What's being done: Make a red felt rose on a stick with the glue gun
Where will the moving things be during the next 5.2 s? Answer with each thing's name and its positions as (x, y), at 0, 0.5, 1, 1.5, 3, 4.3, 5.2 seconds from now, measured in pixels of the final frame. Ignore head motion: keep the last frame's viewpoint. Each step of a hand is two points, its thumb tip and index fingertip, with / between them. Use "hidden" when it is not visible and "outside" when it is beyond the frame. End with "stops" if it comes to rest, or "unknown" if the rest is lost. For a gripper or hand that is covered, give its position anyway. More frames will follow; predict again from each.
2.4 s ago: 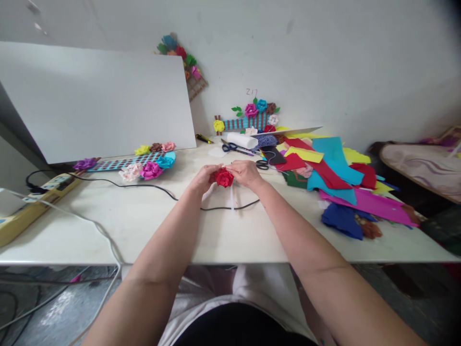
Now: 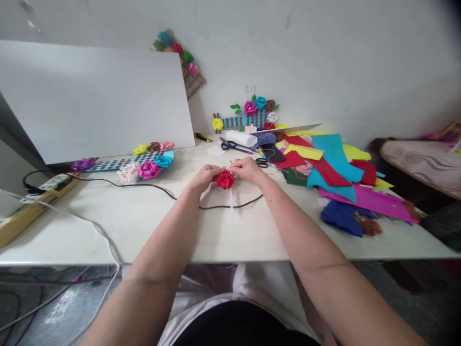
red rose: (225, 180) (225, 178) (224, 178) (226, 180) (226, 176) (226, 169) (225, 166)
left hand: (228, 169)/(223, 176) (226, 168)/(222, 173) (224, 169)/(221, 173) (227, 171)/(225, 176) (226, 169)/(224, 173) (227, 172)/(225, 164) (226, 169)/(223, 162)
right hand: (229, 170)/(227, 172) (228, 168)/(224, 170) (228, 169)/(224, 171) (230, 171)/(227, 174) (229, 170)/(225, 170) (234, 166)/(227, 163) (233, 163)/(227, 158)

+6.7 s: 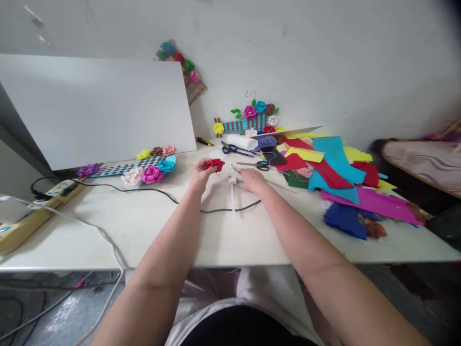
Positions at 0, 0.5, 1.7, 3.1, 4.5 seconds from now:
red rose: (215, 165) (214, 165) (215, 166) (215, 165) (225, 170)
white hot glue gun: (237, 176) (253, 156) (248, 159) (249, 156) (235, 180)
left hand: (218, 167)/(213, 162) (218, 167)/(213, 162) (217, 169)/(216, 164) (217, 168)/(214, 163) (224, 173)/(222, 167)
right hand: (243, 183)/(240, 174) (246, 167)/(248, 166) (243, 170)/(244, 166) (245, 168)/(246, 166) (233, 164)/(225, 164)

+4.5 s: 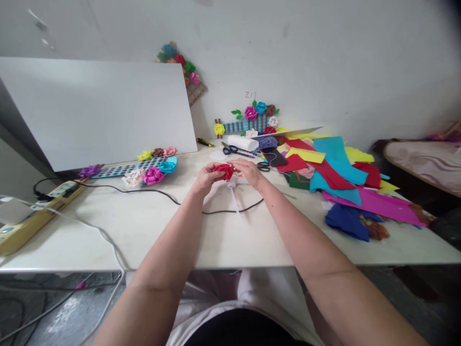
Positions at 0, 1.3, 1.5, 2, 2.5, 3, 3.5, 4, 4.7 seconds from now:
right hand: (233, 165)/(225, 165) (233, 166)/(231, 165) (234, 165)/(234, 167) (234, 166)/(232, 166) (232, 164)/(232, 165) (234, 164)/(235, 164) (234, 168)/(230, 168) stops

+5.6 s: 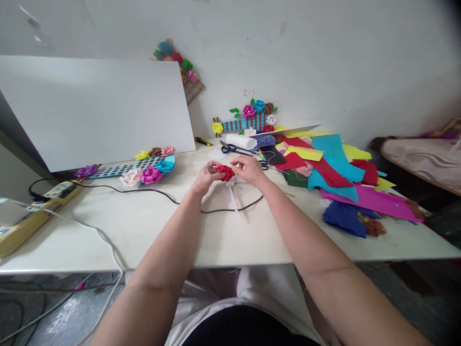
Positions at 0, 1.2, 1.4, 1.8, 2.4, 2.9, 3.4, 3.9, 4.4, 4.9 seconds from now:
red rose: (225, 173) (221, 170) (223, 172) (227, 172) (230, 172) (225, 173) (223, 170) (220, 168) (211, 163) (199, 158)
left hand: (227, 175)/(220, 168) (222, 170)/(220, 166) (224, 171)/(222, 168) (218, 167)/(222, 168) (222, 173)/(225, 171) (224, 174)/(222, 169) (222, 171)/(219, 164) (219, 170)/(213, 159) (210, 166)/(201, 157) (192, 162)/(190, 159)
right hand: (235, 168)/(230, 165) (227, 171)/(227, 171) (226, 172)/(227, 172) (231, 172)/(229, 168) (232, 172)/(230, 164) (229, 165)/(228, 164) (224, 173)/(226, 172) (222, 170)/(223, 170) (213, 166)/(214, 167) (201, 159)/(204, 160)

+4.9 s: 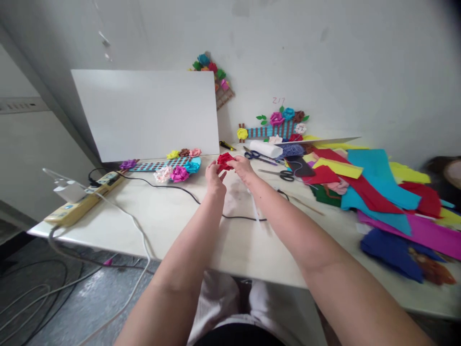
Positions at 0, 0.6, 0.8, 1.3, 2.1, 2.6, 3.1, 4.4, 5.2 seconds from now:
red rose: (225, 161) (204, 157) (199, 156) (197, 159) (207, 158) (229, 154) (244, 161) (245, 167) (246, 166)
striped guitar-shaped craft with flowers: (166, 166) (166, 166) (166, 166) (166, 163) (181, 160) (203, 130) (229, 133) (235, 137) (235, 135)
left hand: (217, 165)/(216, 162) (195, 172)/(192, 172) (193, 171)/(191, 171) (192, 175)/(186, 175) (194, 175)/(191, 173) (210, 164)/(207, 160) (219, 164)/(216, 162) (220, 168)/(217, 166) (219, 168)/(217, 166)
right hand: (227, 163)/(229, 165) (206, 158)/(206, 158) (202, 157)/(202, 158) (199, 159)/(198, 158) (209, 159)/(210, 158) (231, 156)/(229, 155) (246, 163)/(246, 161) (245, 168)/(248, 168) (246, 167)/(249, 167)

